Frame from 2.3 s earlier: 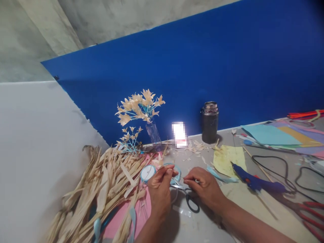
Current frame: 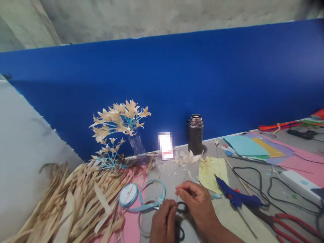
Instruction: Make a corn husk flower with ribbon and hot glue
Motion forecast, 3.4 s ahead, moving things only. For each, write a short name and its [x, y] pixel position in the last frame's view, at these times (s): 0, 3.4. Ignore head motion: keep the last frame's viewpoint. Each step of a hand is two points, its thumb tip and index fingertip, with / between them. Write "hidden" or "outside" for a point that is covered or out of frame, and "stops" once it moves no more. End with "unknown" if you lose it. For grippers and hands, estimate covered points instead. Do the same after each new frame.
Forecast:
corn husk flower on a thin stem: [192, 158] [186, 164]
right hand: [177, 190]/[175, 192] [181, 203]/[184, 207]

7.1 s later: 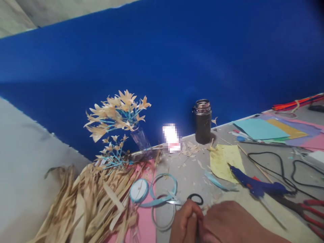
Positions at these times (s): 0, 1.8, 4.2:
narrow corn husk strip: hidden [201, 206] [138, 209]
left hand: [196, 209]/[200, 225] [197, 220]/[195, 236] [134, 194]/[135, 204]
right hand: [200, 235]/[207, 239] [198, 186]/[201, 201] [197, 208]/[200, 212]

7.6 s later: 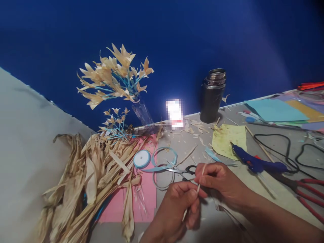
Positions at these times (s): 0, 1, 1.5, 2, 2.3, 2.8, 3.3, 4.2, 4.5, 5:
narrow corn husk strip: [198, 187] [200, 186] [184, 184] [191, 191] [189, 183] [190, 187] [191, 182] stops
left hand: [201, 189]/[205, 197] [200, 193]/[204, 203] [189, 192]/[192, 199] [192, 195]/[194, 206] [191, 186]/[187, 186] [190, 186]/[189, 187] [189, 183]/[189, 181] [195, 183]/[187, 180] [192, 182]/[187, 181] [190, 179]/[187, 184]
right hand: [197, 180]/[199, 186] [199, 163]/[212, 176] [195, 184]/[188, 182] [196, 185]/[190, 183] [194, 180]/[195, 185] [191, 184]/[194, 191] [191, 186]/[193, 191] [192, 186]/[196, 189] [193, 185]/[196, 190] [191, 183]/[195, 186]

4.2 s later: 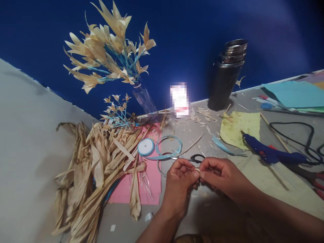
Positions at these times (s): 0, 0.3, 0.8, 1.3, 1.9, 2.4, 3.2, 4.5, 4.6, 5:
narrow corn husk strip: [197, 170] [197, 170] [197, 171] [190, 169] [198, 173] [194, 170] [195, 172] [200, 183] [202, 183] [199, 187]
left hand: [202, 173]/[193, 169] [198, 172]/[193, 171] [196, 168]/[193, 173] [180, 160]/[179, 169] [194, 176]/[199, 172] [172, 169]/[177, 166] [193, 175]/[199, 182] [200, 181]/[198, 182] stops
right hand: [198, 176]/[202, 178] [199, 175]/[202, 179] [197, 173]/[200, 176] [196, 174]/[200, 178] [200, 173]/[203, 181] [205, 166]/[206, 173] [208, 171]/[197, 167] [202, 174]/[202, 181] stops

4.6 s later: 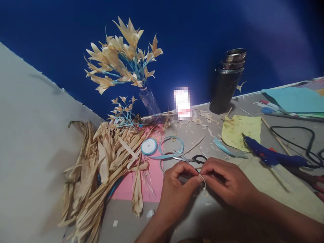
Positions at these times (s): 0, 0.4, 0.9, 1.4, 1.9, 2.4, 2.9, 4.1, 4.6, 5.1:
narrow corn husk strip: [203, 180] [201, 184] [200, 179] [199, 176] [189, 174] [170, 168] [182, 175] [156, 156] [158, 154] [166, 161]
black-handled scissors: [191, 160] [191, 160] [191, 160] [191, 160] [191, 160] [191, 160] [188, 166] [190, 178] [188, 192] [190, 186]
left hand: [201, 177]/[199, 178] [200, 176]/[199, 177] [196, 171]/[197, 177] [202, 176]/[202, 176] [184, 162]/[183, 167] [161, 157]/[158, 161] [184, 168]/[183, 169] [154, 152]/[155, 158] [154, 155]/[154, 157] [165, 160]/[164, 163]
right hand: [203, 173]/[204, 180] [203, 173]/[204, 181] [200, 180]/[200, 182] [199, 182]/[204, 186] [224, 153]/[220, 154] [282, 173]/[278, 178] [198, 161]/[199, 162] [204, 175]/[191, 183] [190, 207]/[198, 207] [189, 194]/[203, 204]

